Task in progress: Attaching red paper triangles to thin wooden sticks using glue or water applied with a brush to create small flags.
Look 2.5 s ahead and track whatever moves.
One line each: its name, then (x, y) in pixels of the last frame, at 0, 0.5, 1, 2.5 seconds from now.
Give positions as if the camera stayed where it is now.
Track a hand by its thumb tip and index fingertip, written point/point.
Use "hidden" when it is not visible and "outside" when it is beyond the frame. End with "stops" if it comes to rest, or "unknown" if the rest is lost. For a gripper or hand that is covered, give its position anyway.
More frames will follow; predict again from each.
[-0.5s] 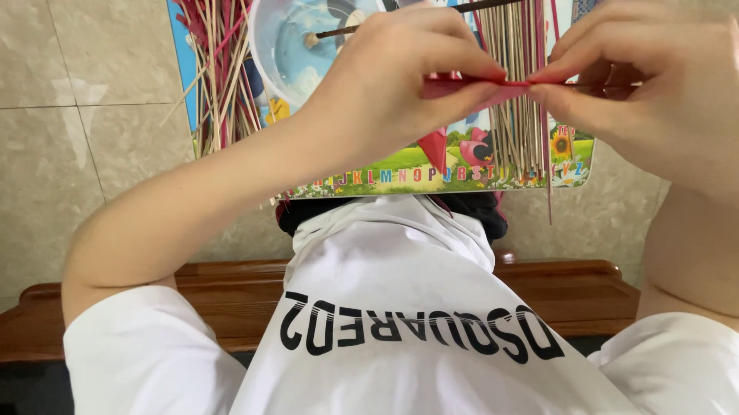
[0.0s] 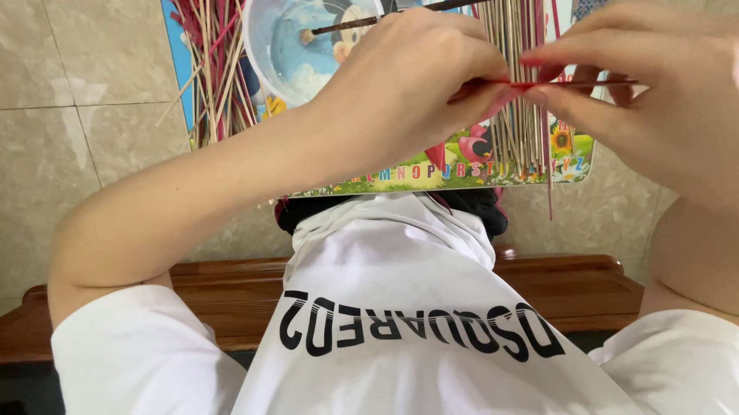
red paper triangle: (497, 97) (467, 125) (452, 137) (488, 67)
thin wooden stick: (575, 84) (583, 79) (565, 87) (598, 67)
left hand: (505, 98)/(501, 83) (497, 95)/(493, 95) (494, 96)/(493, 108) (481, 56)/(476, 46)
right hand: (537, 89)/(530, 63) (557, 83)/(551, 70) (547, 90)/(551, 71) (567, 69)/(569, 56)

